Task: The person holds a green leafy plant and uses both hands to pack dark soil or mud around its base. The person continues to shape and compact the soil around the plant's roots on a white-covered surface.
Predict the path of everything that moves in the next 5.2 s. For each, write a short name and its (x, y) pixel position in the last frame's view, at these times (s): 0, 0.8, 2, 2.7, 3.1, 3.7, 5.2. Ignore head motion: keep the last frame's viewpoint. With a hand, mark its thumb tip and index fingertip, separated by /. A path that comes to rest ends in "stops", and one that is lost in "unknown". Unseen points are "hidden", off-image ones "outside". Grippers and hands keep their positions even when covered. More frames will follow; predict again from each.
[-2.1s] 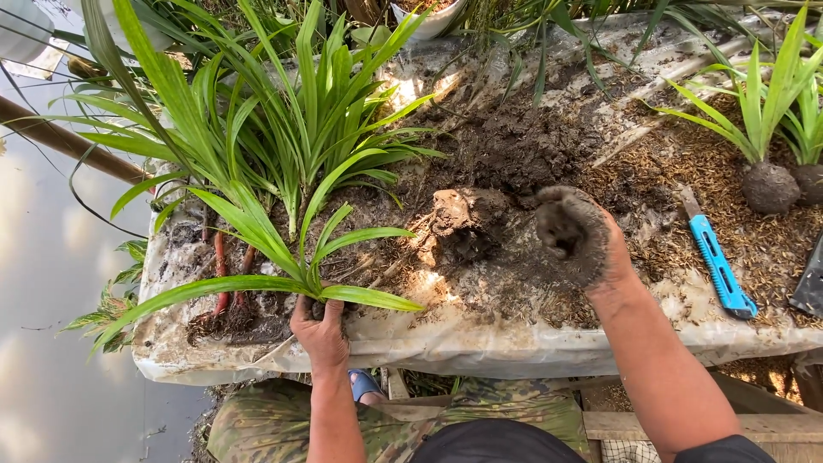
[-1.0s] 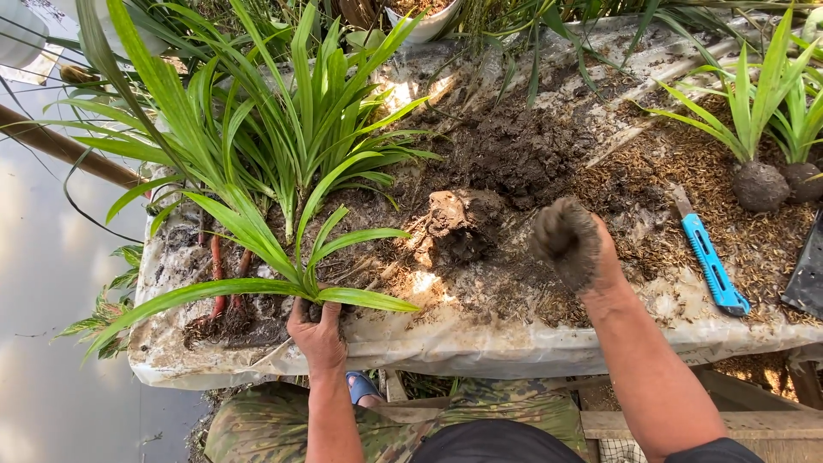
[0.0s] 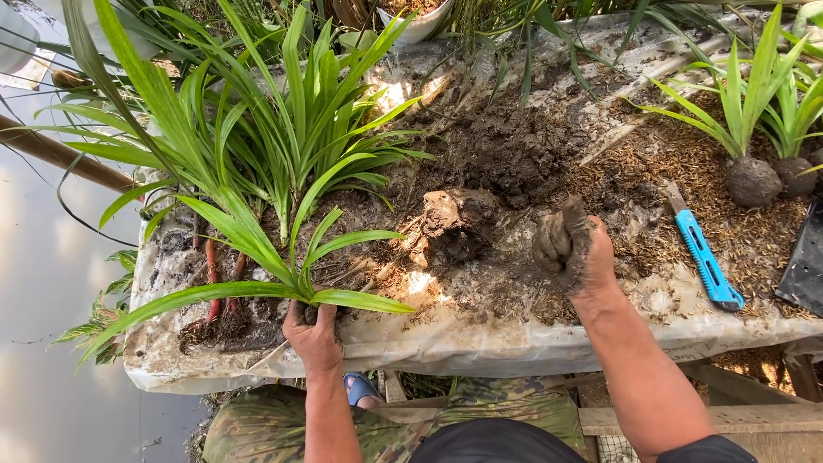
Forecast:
small lump of dark mud: (561, 239) (541, 245) (528, 246) (538, 249) (518, 251) (528, 256) (494, 252)
right hand: (573, 199)/(565, 252) (531, 226)/(522, 227) (519, 227)/(499, 223) (548, 207)/(535, 259) (502, 251)/(500, 242) (525, 225)/(528, 266) (478, 266)/(478, 223)

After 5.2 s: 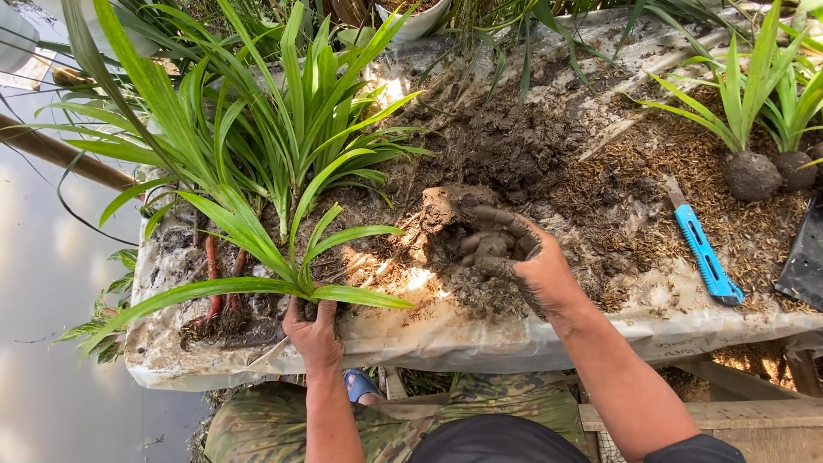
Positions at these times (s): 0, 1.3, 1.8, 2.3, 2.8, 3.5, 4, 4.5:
green leafy seedling: (298, 268) (298, 266) (295, 254) (321, 252) (322, 260) (332, 267) (338, 262) (319, 257)
small lump of dark mud: (492, 247) (501, 256) (421, 294) (383, 294) (371, 302) hidden hidden hidden
left hand: (333, 289)/(313, 278) (330, 287)/(312, 275) (318, 290)/(322, 269) (315, 312)/(339, 272) (394, 309)/(334, 264) (375, 297)/(351, 274) (339, 306)/(347, 273) (302, 298)/(337, 268)
right hand: (477, 261)/(477, 218) (493, 246)/(481, 240) (414, 318)/(407, 276) (443, 319)/(425, 274) (386, 313)/(389, 278) (388, 323)/(387, 293) (389, 324)/(385, 284) (398, 320)/(388, 274)

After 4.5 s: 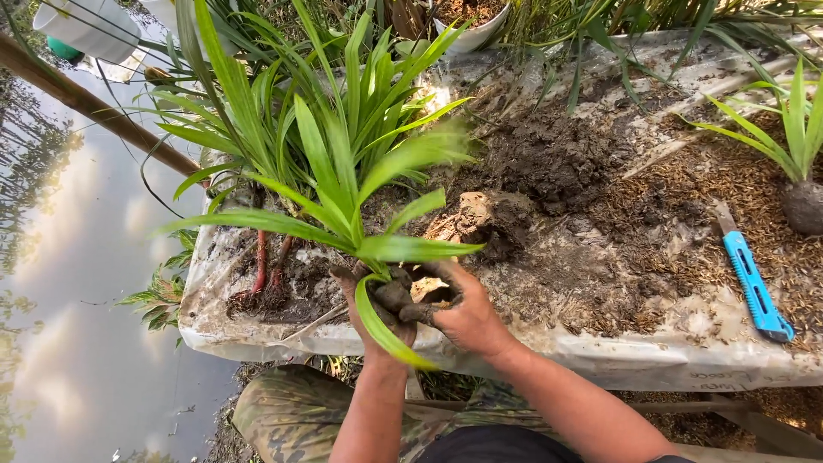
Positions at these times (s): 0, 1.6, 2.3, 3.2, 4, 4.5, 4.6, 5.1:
green leafy seedling: (360, 242) (367, 238) (394, 235) (403, 242) (378, 238) (388, 247) stops
left hand: (341, 276)/(375, 254) (403, 275)/(367, 255) (371, 255)/(368, 243) (374, 267)/(414, 265) (362, 267)/(390, 257) (373, 279)/(390, 257) (372, 280)/(391, 257) (378, 285)/(392, 264)
right hand: (426, 311)/(422, 266) (445, 307)/(436, 308) (408, 292)/(405, 278) (447, 295)/(439, 252) (418, 313)/(418, 266) (448, 320)/(424, 269) (447, 324)/(428, 268) (415, 310)/(420, 274)

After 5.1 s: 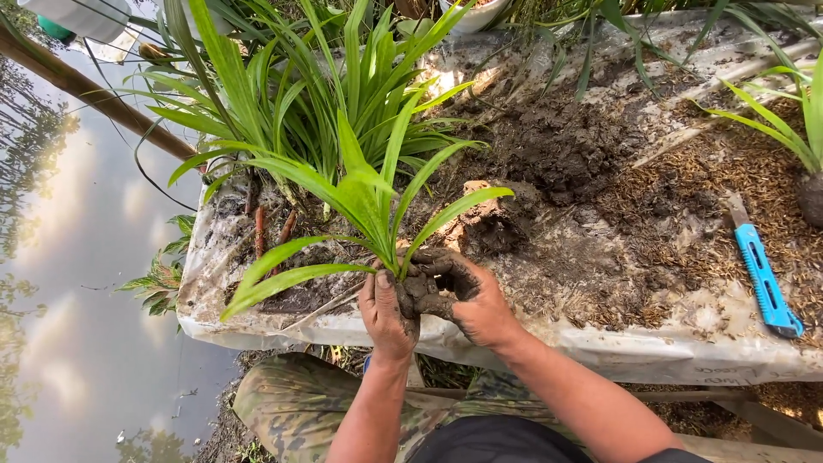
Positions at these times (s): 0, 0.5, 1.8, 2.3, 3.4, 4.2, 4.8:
green leafy seedling: (390, 243) (393, 243) (378, 249) (386, 245) (387, 231) (371, 231) (376, 233)
left hand: (377, 276)/(392, 254) (384, 282)/(391, 256) (402, 272)/(389, 264) (381, 284)/(394, 251) (385, 283)/(391, 241) (350, 271)/(394, 246) (364, 281)/(391, 261)
right hand: (416, 302)/(421, 266) (399, 273)/(424, 249) (418, 301)/(415, 276) (420, 300)/(414, 279) (424, 289)/(428, 247) (411, 290)/(420, 262) (408, 309)/(415, 271)

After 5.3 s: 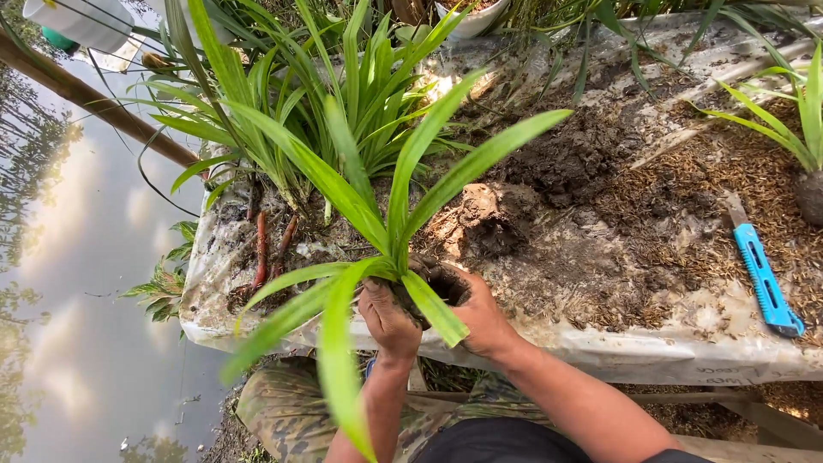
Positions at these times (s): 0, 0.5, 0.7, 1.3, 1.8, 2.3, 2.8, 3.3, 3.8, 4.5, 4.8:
left hand: (372, 282)/(400, 267) (378, 280)/(407, 286) (371, 276)/(401, 271) (370, 271)/(366, 245) (370, 268)/(370, 244) (366, 264)/(369, 240) (370, 262)/(384, 262) (390, 274)/(398, 288) (385, 278)/(380, 256) (381, 275)/(382, 243) (379, 274)/(378, 244)
right hand: (416, 305)/(423, 275) (424, 297)/(446, 277) (421, 288)/(438, 275) (435, 297)/(422, 272) (420, 315)/(420, 276) (425, 327)/(422, 282) (432, 319)/(423, 288) (440, 321)/(438, 308) (430, 317)/(421, 288) (430, 321)/(413, 313) (432, 313)/(417, 292)

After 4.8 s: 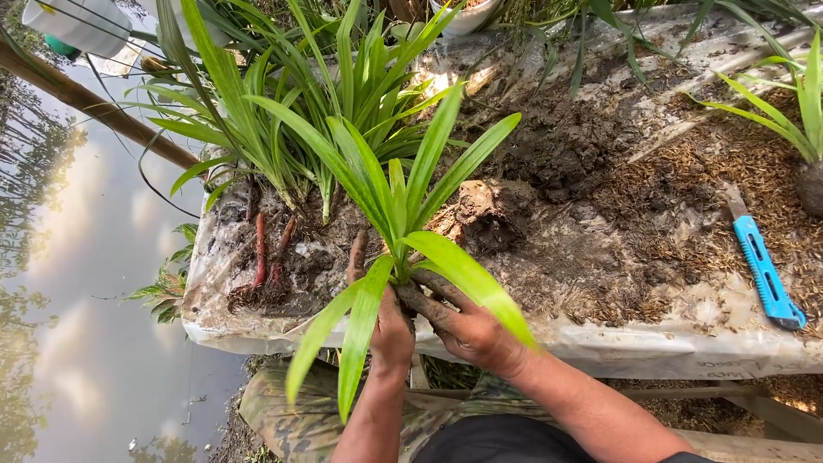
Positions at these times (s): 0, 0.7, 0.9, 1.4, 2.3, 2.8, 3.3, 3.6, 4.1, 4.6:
green leafy seedling: (399, 247) (391, 245) (376, 234) (405, 233) (395, 239) (398, 234) (386, 238) (392, 242) (396, 254) (391, 241)
left hand: (375, 272)/(374, 242) (373, 279)/(378, 258) (374, 280)/(385, 252) (388, 262)/(400, 236) (417, 290)/(393, 259) (394, 269)/(398, 247) (354, 256)/(389, 250) (371, 266)/(397, 254) (375, 269)/(403, 265) (368, 262)/(392, 258)
right hand: (428, 310)/(412, 290) (415, 308)/(414, 277) (416, 302)/(420, 266) (429, 302)/(434, 251) (421, 292)/(417, 265) (432, 288)/(437, 256) (420, 284)/(419, 243) (423, 307)/(415, 255) (394, 266)/(406, 275) (408, 285)/(407, 251)

